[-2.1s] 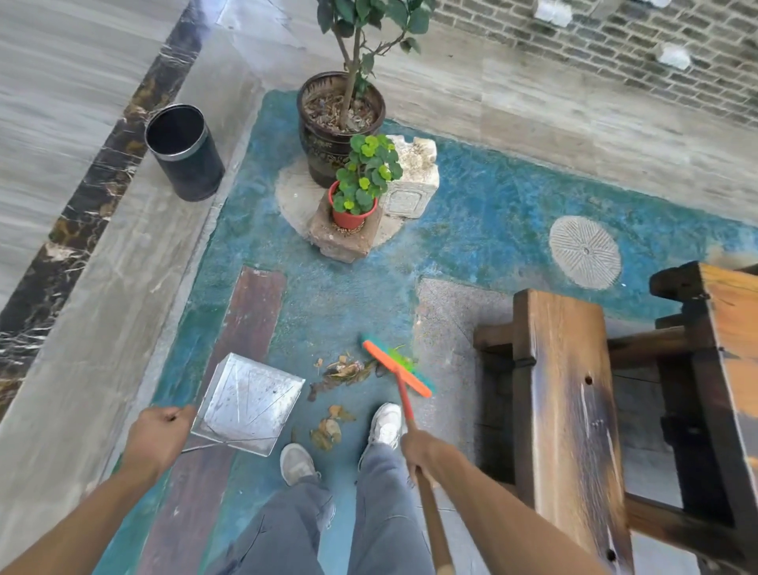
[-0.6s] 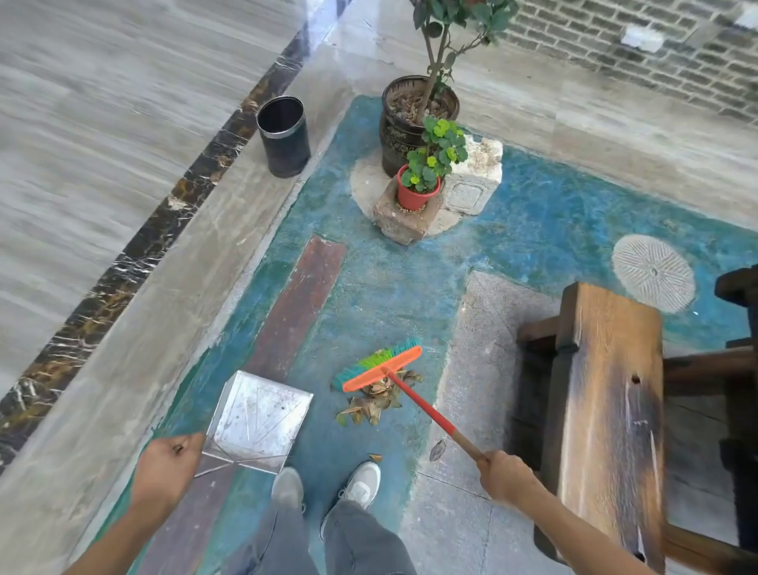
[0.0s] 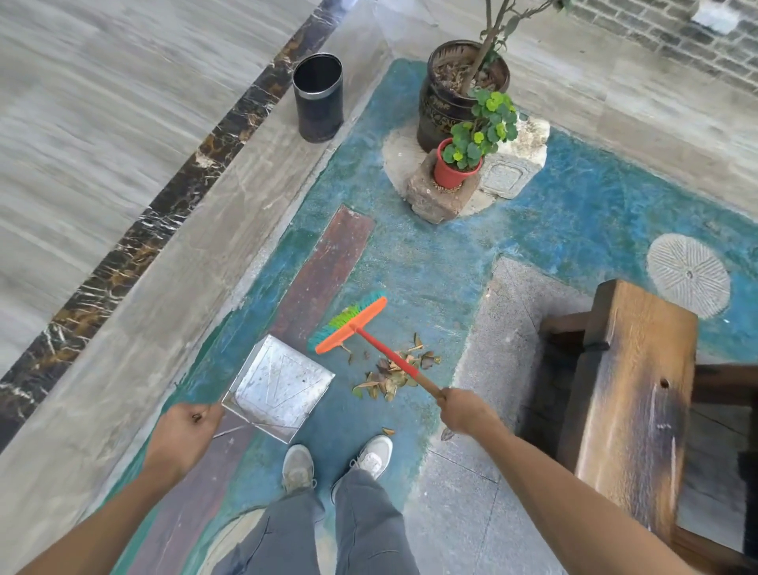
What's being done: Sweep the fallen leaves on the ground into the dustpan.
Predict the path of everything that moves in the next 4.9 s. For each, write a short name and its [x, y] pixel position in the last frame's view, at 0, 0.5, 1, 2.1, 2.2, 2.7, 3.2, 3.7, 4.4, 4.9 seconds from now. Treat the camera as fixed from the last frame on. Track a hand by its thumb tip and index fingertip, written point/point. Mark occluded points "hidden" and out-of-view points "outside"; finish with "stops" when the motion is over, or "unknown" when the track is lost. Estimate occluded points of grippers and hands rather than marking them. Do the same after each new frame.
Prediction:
broom with orange head and wooden handle: [403, 364] [431, 393] [476, 421] [531, 356] [523, 369] [544, 411] [494, 442] [515, 483] [446, 479] [395, 473]
metal dustpan with long handle: [278, 388] [259, 402] [288, 413] [392, 386] [395, 389] [427, 400] [409, 398] [348, 391] [269, 378] [265, 390]
pile of dry fallen leaves: [394, 372] [391, 376] [395, 391] [426, 370] [426, 370] [426, 370] [407, 384] [380, 388] [380, 388] [370, 393]
left hand: [215, 411]/[193, 429] [212, 429]/[183, 444] [238, 426]/[211, 437] [333, 405]/[320, 414] [340, 405]/[328, 413] [356, 404]/[349, 407] [349, 403]/[338, 406] [296, 385]/[280, 390] [235, 373]/[210, 381] [227, 383]/[200, 389]
right hand: [442, 400]/[447, 403] [485, 431]/[485, 433] [523, 486]/[523, 486] [541, 409]/[547, 395] [535, 430]/[539, 425] [576, 477]/[564, 481] [522, 514]/[510, 522] [524, 548]/[512, 566] [446, 538]/[441, 542] [391, 529]/[391, 536]

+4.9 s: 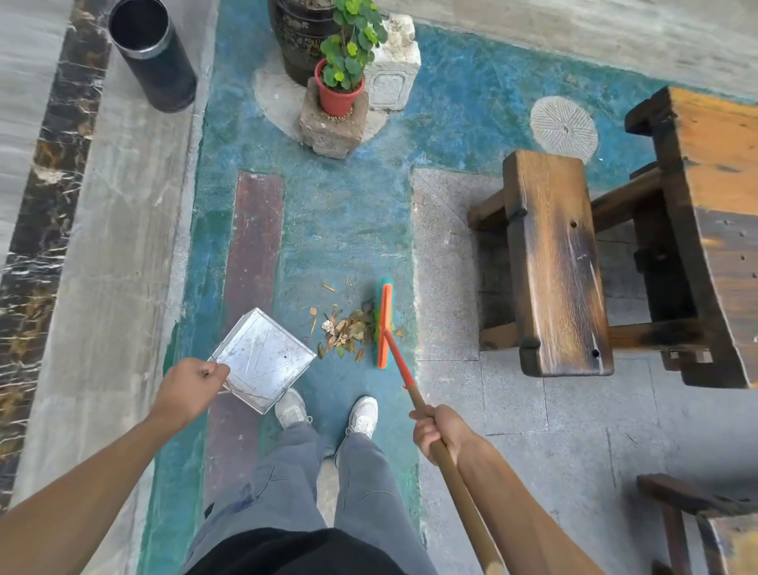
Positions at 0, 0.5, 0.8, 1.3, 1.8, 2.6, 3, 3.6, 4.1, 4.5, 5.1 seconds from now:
broom with orange head and wooden handle: [405, 373] [443, 341] [426, 358] [423, 306] [387, 336] [435, 352] [448, 352] [439, 369] [394, 415] [369, 435] [379, 436]
metal dustpan with long handle: [262, 360] [274, 363] [288, 365] [318, 369] [330, 393] [310, 426] [317, 415] [328, 412] [322, 417] [315, 429] [312, 431]
pile of dry fallen leaves: [352, 331] [351, 330] [360, 332] [377, 332] [369, 334] [375, 362] [375, 362] [378, 360] [358, 390] [334, 429] [320, 423]
left hand: [221, 372]/[199, 385] [230, 384]/[209, 401] [243, 390]/[231, 407] [274, 390]/[261, 409] [291, 423]/[281, 445] [285, 444]/[271, 468] [299, 432]/[286, 447] [300, 421]/[293, 435] [304, 408]/[294, 434] [300, 416]/[290, 447] [292, 435]/[283, 459]
right hand: [420, 415]/[423, 418] [460, 381]/[455, 387] [456, 396]/[454, 400] [437, 328]/[435, 335] [429, 370]/[428, 366] [469, 388]/[466, 389] [467, 381]/[467, 388] [453, 411]/[447, 416] [422, 466]/[425, 478] [415, 470]/[423, 485] [414, 471]/[421, 487]

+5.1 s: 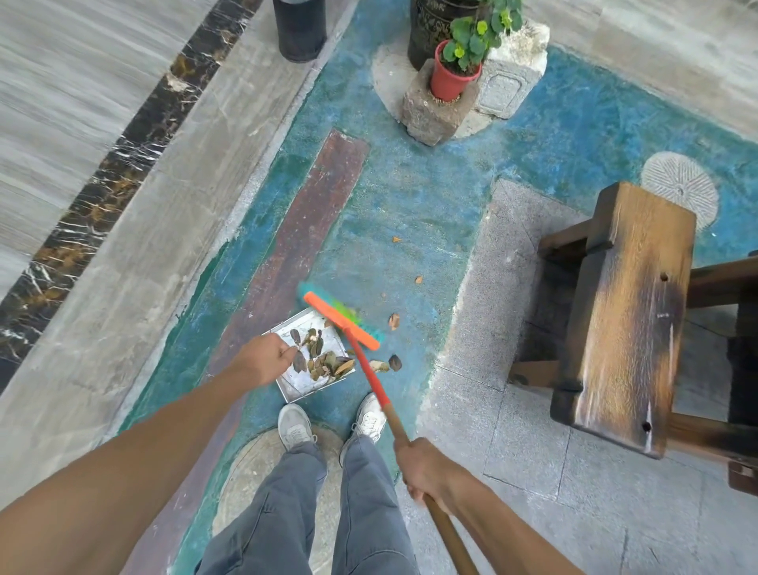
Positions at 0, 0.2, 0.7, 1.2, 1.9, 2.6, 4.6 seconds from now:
broom with orange head and wooden handle: [377, 388] [341, 410] [405, 335] [421, 238] [428, 351] [334, 389] [491, 277]
metal dustpan with long handle: [310, 354] [312, 353] [301, 346] [292, 332] [245, 337] [145, 324] [326, 310]
pile of dry fallen leaves: [321, 360] [303, 366] [297, 361] [289, 348] [251, 351] [183, 328] [314, 326]
left hand: [291, 352]/[272, 365] [296, 345]/[279, 362] [276, 367]/[256, 381] [254, 367]/[228, 379] [173, 383]/[160, 396] [30, 333]/[12, 364] [242, 347]/[226, 359]
right hand: [401, 438]/[402, 461] [378, 470]/[384, 501] [438, 389]/[441, 418] [438, 276]/[436, 284] [479, 393]/[484, 397] [387, 416]/[403, 409] [503, 317]/[501, 322]

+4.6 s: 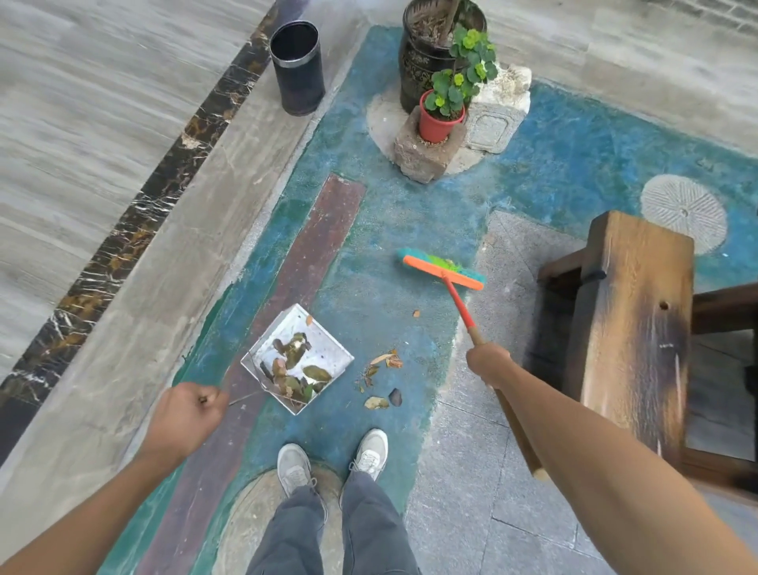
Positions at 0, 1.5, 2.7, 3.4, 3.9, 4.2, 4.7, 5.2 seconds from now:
broom with orange head and wooden handle: [467, 318] [403, 498] [325, 502] [324, 459] [335, 476] [291, 492] [362, 469] [304, 509]
metal dustpan with long handle: [297, 359] [280, 442] [273, 438] [260, 442] [262, 442] [263, 449] [265, 455] [262, 464]
pile of dry fallen leaves: [294, 371] [276, 455] [266, 450] [253, 454] [254, 453] [253, 459] [257, 466] [255, 474]
left hand: [216, 398]/[196, 413] [250, 460]/[236, 471] [241, 436]/[235, 441] [214, 447]/[205, 446] [217, 443]/[214, 447] [218, 443]/[214, 449] [212, 452]/[208, 457] [199, 465]/[201, 470]
right hand: [479, 358]/[480, 362] [405, 569]/outside outside [338, 518]/[335, 556] [356, 548]/outside [316, 553]/outside [373, 537]/[375, 568] outside

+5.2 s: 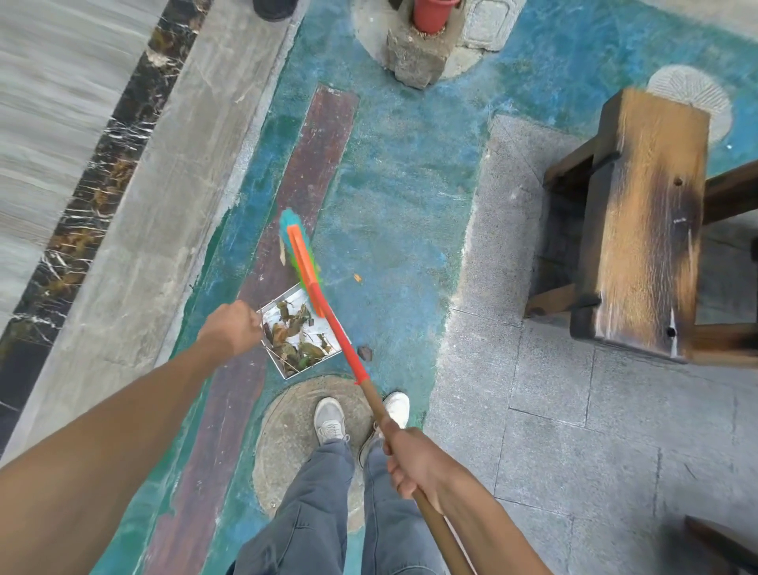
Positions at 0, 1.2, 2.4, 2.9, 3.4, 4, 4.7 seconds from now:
broom with orange head and wooden handle: [352, 357] [392, 409] [367, 417] [396, 352] [368, 360] [429, 331] [469, 303]
metal dustpan with long handle: [301, 331] [276, 361] [263, 360] [250, 367] [226, 392] [245, 413] [307, 338]
pile of dry fallen leaves: [295, 340] [268, 370] [255, 369] [242, 375] [223, 402] [247, 422] [306, 347]
left hand: [238, 335]/[243, 334] [227, 366]/[219, 365] [219, 359]/[218, 364] [162, 413]/[161, 411] [138, 463]/[117, 470] [145, 483]/[134, 495] [218, 409]/[207, 411]
right hand: [387, 415]/[387, 454] [431, 481]/[431, 526] [408, 494]/[415, 533] [429, 412]/[429, 446] [419, 406]/[428, 405] [512, 343]/[509, 338] [555, 311]/[549, 310]

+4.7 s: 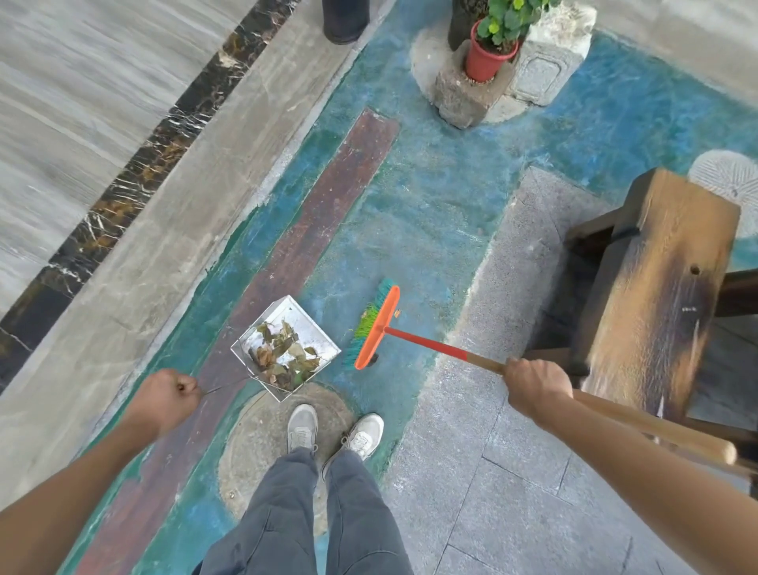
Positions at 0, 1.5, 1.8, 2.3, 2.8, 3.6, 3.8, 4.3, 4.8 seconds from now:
broom with orange head and wooden handle: [445, 349] [419, 408] [396, 424] [363, 380] [382, 445] [353, 393] [343, 405] [419, 396] [389, 275]
metal dustpan with long handle: [284, 349] [337, 362] [335, 356] [329, 356] [323, 359] [319, 368] [324, 370] [307, 359] [213, 271]
pile of dry fallen leaves: [282, 357] [329, 369] [329, 364] [323, 366] [318, 367] [312, 376] [314, 382] [297, 367] [214, 284]
left hand: [189, 396]/[176, 397] [308, 346]/[303, 348] [313, 342]/[308, 344] [316, 345]/[309, 342] [298, 350]/[296, 353] [301, 349]/[296, 358] [297, 351]/[292, 355] [245, 346]/[227, 352] [203, 209]/[180, 185]
right hand: [523, 377]/[519, 373] [419, 463]/[417, 491] [408, 501]/[396, 540] [373, 438]/[365, 472] [379, 521]/[361, 558] [360, 448]/[351, 480] [352, 475]/[349, 511] [426, 481]/[413, 519] [402, 357]/[398, 391]

